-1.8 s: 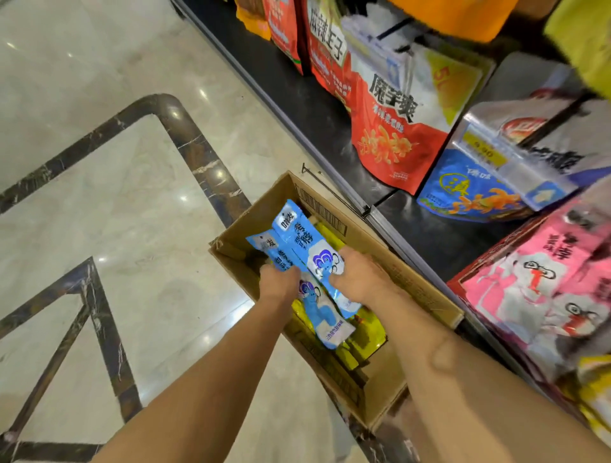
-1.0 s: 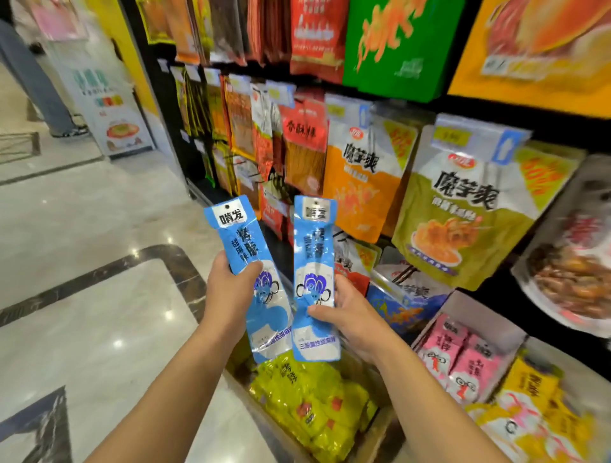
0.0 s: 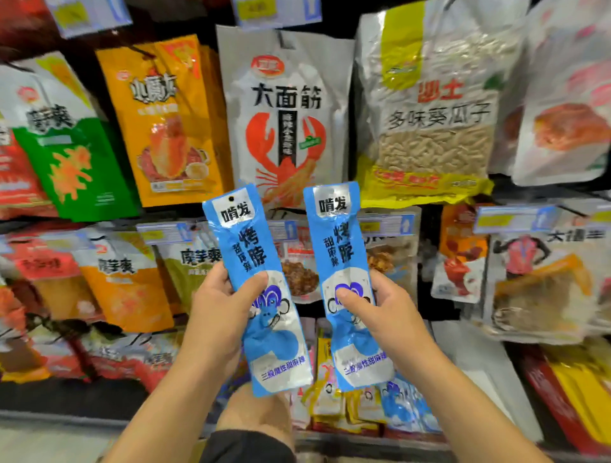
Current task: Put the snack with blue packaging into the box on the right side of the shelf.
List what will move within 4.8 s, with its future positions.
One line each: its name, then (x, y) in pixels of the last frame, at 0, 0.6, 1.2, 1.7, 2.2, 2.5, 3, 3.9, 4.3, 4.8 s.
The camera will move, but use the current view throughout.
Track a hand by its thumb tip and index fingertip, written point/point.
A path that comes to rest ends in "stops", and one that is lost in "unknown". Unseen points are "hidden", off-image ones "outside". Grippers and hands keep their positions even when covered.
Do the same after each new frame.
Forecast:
blue snack packet: (261, 291) (384, 355) (412, 376) (426, 369) (430, 370) (418, 361) (418, 361) (418, 361) (418, 361) hidden
blue snack packet: (347, 286) (441, 371) (475, 406) (483, 415) (482, 419) (474, 416) (438, 408) (394, 396) stops
left hand: (264, 276)/(262, 262) (375, 346)/(373, 336) (410, 375)/(405, 373) (424, 365)/(408, 364) (434, 370)/(419, 369) (418, 367)/(404, 362) (377, 360)/(374, 351) (376, 360)/(374, 350) (377, 354)/(368, 343) (316, 326)/(304, 314)
right hand: (341, 290)/(337, 280) (438, 362)/(436, 356) (466, 383)/(466, 383) (470, 385)/(470, 384) (466, 389)/(467, 387) (461, 387)/(461, 385) (427, 382)/(429, 382) (388, 377)/(397, 379) (400, 377)/(409, 366) (344, 336)/(355, 312)

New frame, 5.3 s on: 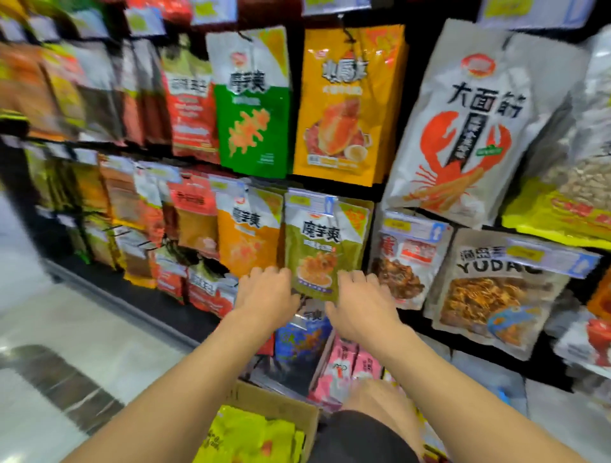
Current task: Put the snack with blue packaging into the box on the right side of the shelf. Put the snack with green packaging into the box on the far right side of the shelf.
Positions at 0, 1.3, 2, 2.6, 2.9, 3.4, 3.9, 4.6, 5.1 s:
yellow-green snack packet: hidden (217, 445) (218, 450) (220, 446) (214, 431) (200, 377) (205, 321) (355, 268) (567, 336)
yellow-green snack packet: hidden hidden (256, 421) (255, 425) (252, 420) (245, 396) (253, 333) (424, 287) outside
left hand: (299, 292)/(286, 276) (212, 433)/(192, 443) (218, 432)/(183, 459) (217, 435)/(207, 441) (219, 417)/(205, 434) (205, 369)/(199, 370) (208, 310)/(205, 305) (353, 245)/(351, 241) (536, 297)/(533, 290)
right hand: (326, 300)/(342, 276) (247, 420)/(254, 401) (252, 445)/(260, 427) (255, 447)/(262, 428) (255, 439)/(260, 431) (247, 408)/(248, 403) (261, 341)/(256, 339) (427, 287)/(397, 276) outside/(586, 345)

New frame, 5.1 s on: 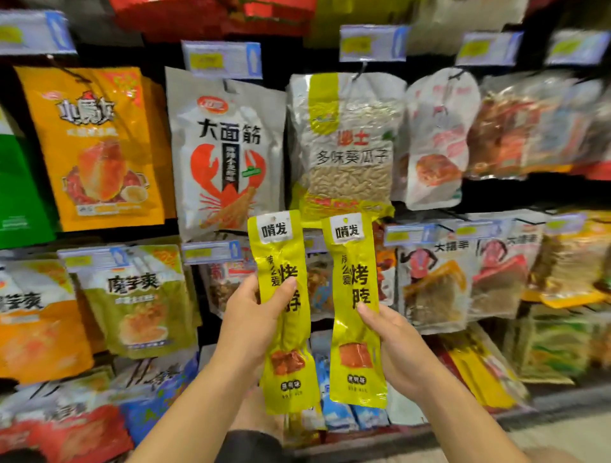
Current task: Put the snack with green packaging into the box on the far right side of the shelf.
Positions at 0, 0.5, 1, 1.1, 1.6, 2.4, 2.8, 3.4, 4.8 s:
yellow-green snack packet: (284, 312) (378, 367) (400, 379) (402, 376) (414, 372) (416, 367) (411, 341) stops
yellow-green snack packet: (355, 310) (431, 388) (453, 420) (455, 414) (458, 400) (450, 397) (419, 386) (383, 385) hidden
left hand: (293, 281)/(291, 276) (376, 360)/(371, 348) (397, 381)/(395, 379) (400, 378)/(396, 378) (409, 365)/(393, 371) (410, 376)/(389, 374) (375, 353)/(364, 341) (365, 354)/(359, 341) (335, 353)/(319, 334)
right hand: (357, 306)/(339, 299) (431, 376)/(420, 372) (452, 407)/(444, 406) (454, 402)/(446, 400) (458, 388)/(451, 385) (450, 384)/(443, 382) (419, 372)/(414, 369) (383, 378)/(387, 376) (363, 362)/(371, 341)

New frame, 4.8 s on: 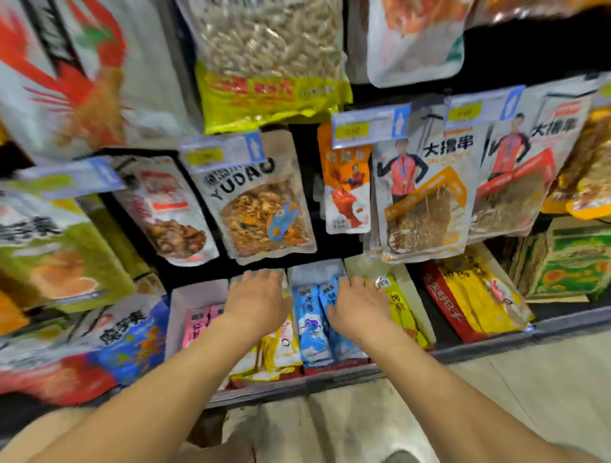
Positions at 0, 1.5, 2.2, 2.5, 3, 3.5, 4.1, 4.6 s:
left hand: (293, 295)/(277, 274) outside outside outside outside outside outside outside
right hand: (329, 303)/(343, 277) (13, 412)/(41, 364) outside outside outside outside outside outside

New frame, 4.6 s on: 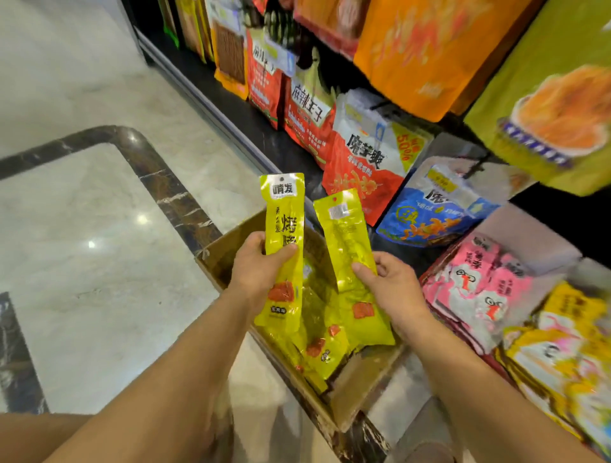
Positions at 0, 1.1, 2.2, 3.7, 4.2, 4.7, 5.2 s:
yellow-green snack packet: (283, 250) outside outside outside outside outside outside
yellow-green snack packet: (352, 267) outside outside outside outside outside outside
left hand: (296, 245)/(284, 239) outside outside outside outside outside outside
right hand: (353, 266)/(353, 263) outside outside outside outside outside outside

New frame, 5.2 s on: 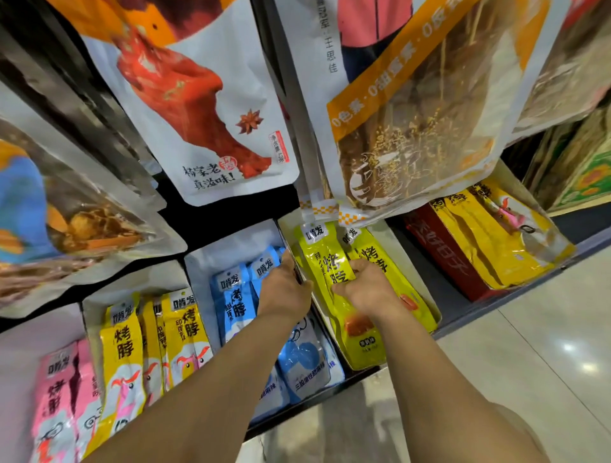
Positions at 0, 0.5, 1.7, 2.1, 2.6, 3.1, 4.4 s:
yellow-green snack packet: (344, 294) (336, 295) (335, 304) (335, 304) (335, 304) hidden hidden
left hand: (305, 277)/(284, 246) (309, 280)/(286, 248) outside outside outside outside outside
right hand: (333, 284)/(350, 261) (333, 298)/(348, 274) outside/(59, 403) outside outside outside outside

